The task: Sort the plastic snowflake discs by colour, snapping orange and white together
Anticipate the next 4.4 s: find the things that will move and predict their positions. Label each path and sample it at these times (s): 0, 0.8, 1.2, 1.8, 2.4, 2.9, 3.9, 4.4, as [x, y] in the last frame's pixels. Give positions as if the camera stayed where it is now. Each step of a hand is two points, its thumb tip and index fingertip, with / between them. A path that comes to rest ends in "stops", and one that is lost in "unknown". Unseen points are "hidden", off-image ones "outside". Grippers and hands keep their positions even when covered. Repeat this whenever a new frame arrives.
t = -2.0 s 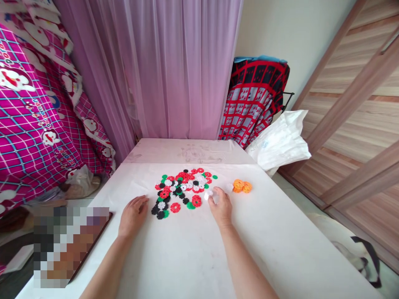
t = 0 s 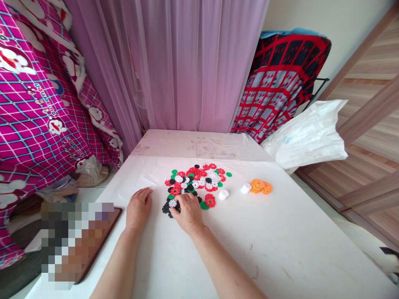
white snowflake disc: [173, 203] [227, 192] [224, 192] hidden hidden hidden hidden hidden
white snowflake disc: hidden hidden hidden hidden [193, 194] [196, 193] [228, 189] [224, 193]
left hand: [149, 195]/[153, 191] [151, 195]/[155, 191] [152, 194]/[154, 191] [152, 194]/[155, 191] [152, 195]/[155, 190] [152, 194]/[154, 190] [159, 188]/[162, 183] [160, 188]/[162, 184]
right hand: [173, 206]/[174, 202] [230, 194]/[233, 191] [226, 194]/[229, 190] [192, 200]/[193, 188] [198, 195]/[195, 190] [196, 195]/[196, 187] [228, 192]/[233, 182] [224, 194]/[228, 183]

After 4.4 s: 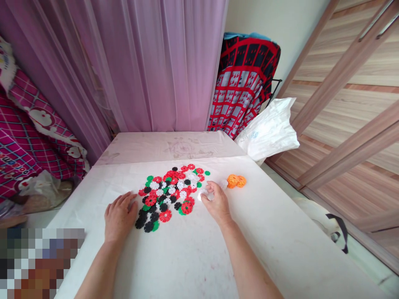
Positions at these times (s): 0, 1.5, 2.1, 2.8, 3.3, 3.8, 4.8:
stack of white snowflake discs: [201, 197] [206, 190] [214, 185] stops
left hand: [134, 200]/[137, 195] [134, 201]/[136, 196] [134, 201]/[137, 196] [134, 200]/[136, 196] [134, 201]/[137, 196] [139, 199]/[139, 193] [158, 193]/[152, 181]
right hand: [204, 195]/[206, 183] [204, 202]/[202, 197] [212, 195]/[210, 192] [211, 192]/[209, 189] [213, 193]/[212, 192] [186, 189]/[189, 177] [174, 184]/[173, 176]

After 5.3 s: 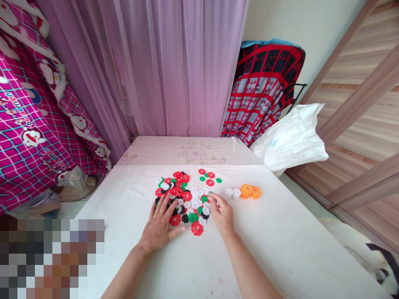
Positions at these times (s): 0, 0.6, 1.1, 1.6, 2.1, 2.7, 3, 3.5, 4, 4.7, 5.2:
white snowflake disc: hidden hidden hidden [208, 207] [208, 207] [208, 207] [208, 207] [208, 207] [216, 203] [219, 205] hidden
black snowflake disc: hidden [204, 212] [204, 212] [190, 222] stops
left hand: [182, 225]/[178, 199] [185, 215]/[186, 200] [191, 225]/[192, 210] [165, 211]/[167, 201] stops
right hand: [213, 198]/[207, 195] [208, 207]/[208, 199] [219, 205]/[214, 198] [197, 218]/[192, 221] [208, 208]/[208, 205] [220, 207]/[221, 203] [219, 207]/[219, 202] [214, 209]/[213, 204] [215, 206]/[216, 202] [219, 206]/[220, 205] [205, 202]/[204, 199]

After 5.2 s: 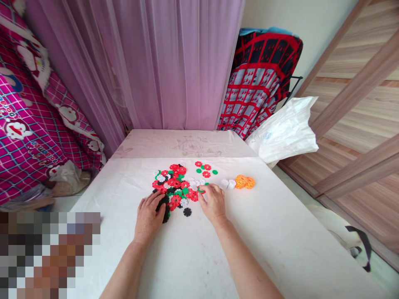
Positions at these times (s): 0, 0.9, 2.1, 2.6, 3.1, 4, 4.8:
white snowflake disc: [184, 203] [184, 203] [184, 203] [186, 203] [214, 195] [214, 196] hidden
right hand: [201, 193]/[200, 191] [213, 196]/[215, 190] [193, 204]/[191, 202] [186, 205]/[186, 201] [214, 196]/[217, 194] [214, 197]/[215, 195] [189, 209]/[184, 208]

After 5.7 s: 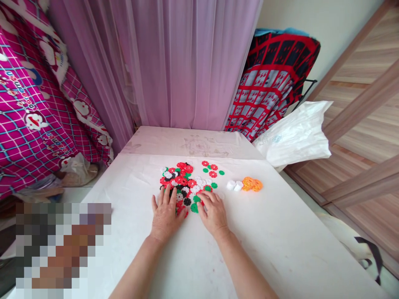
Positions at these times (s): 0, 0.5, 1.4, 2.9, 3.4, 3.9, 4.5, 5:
white snowflake disc: hidden [193, 197] [194, 196] [221, 195] [221, 195] hidden hidden hidden
white snowflake disc: [180, 197] [180, 197] [180, 197] [180, 197] [180, 197] [179, 196] [187, 197] [223, 193]
left hand: [183, 206]/[176, 188] [168, 197]/[164, 184] [168, 198]/[166, 186] [169, 199]/[167, 186] [168, 199]/[166, 186] [161, 197]/[164, 185] [163, 195]/[163, 184] [165, 196]/[163, 184]
right hand: [200, 201]/[195, 197] [198, 200]/[194, 198] [194, 199]/[194, 195] [222, 198]/[222, 193] [222, 198]/[222, 194] [178, 200]/[179, 195] [191, 197]/[188, 195] [226, 192]/[224, 193]

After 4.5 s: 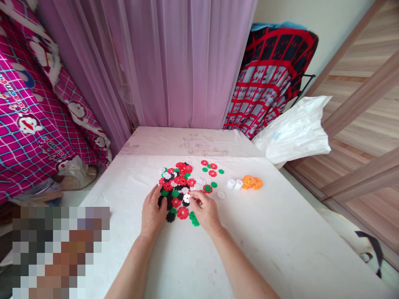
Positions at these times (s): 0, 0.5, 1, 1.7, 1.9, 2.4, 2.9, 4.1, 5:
white snowflake disc: [187, 198] [223, 192] [222, 195] [221, 195] [221, 195] [221, 195] hidden hidden hidden
white snowflake disc: hidden hidden hidden hidden hidden hidden [194, 201] [221, 194] [220, 194]
right hand: [190, 198]/[187, 195] [226, 191]/[224, 192] [228, 193]/[225, 192] [227, 198]/[222, 192] [204, 196]/[200, 188] [194, 196]/[188, 190] [197, 195]/[195, 192] [221, 194]/[222, 193] [221, 196]/[221, 191]

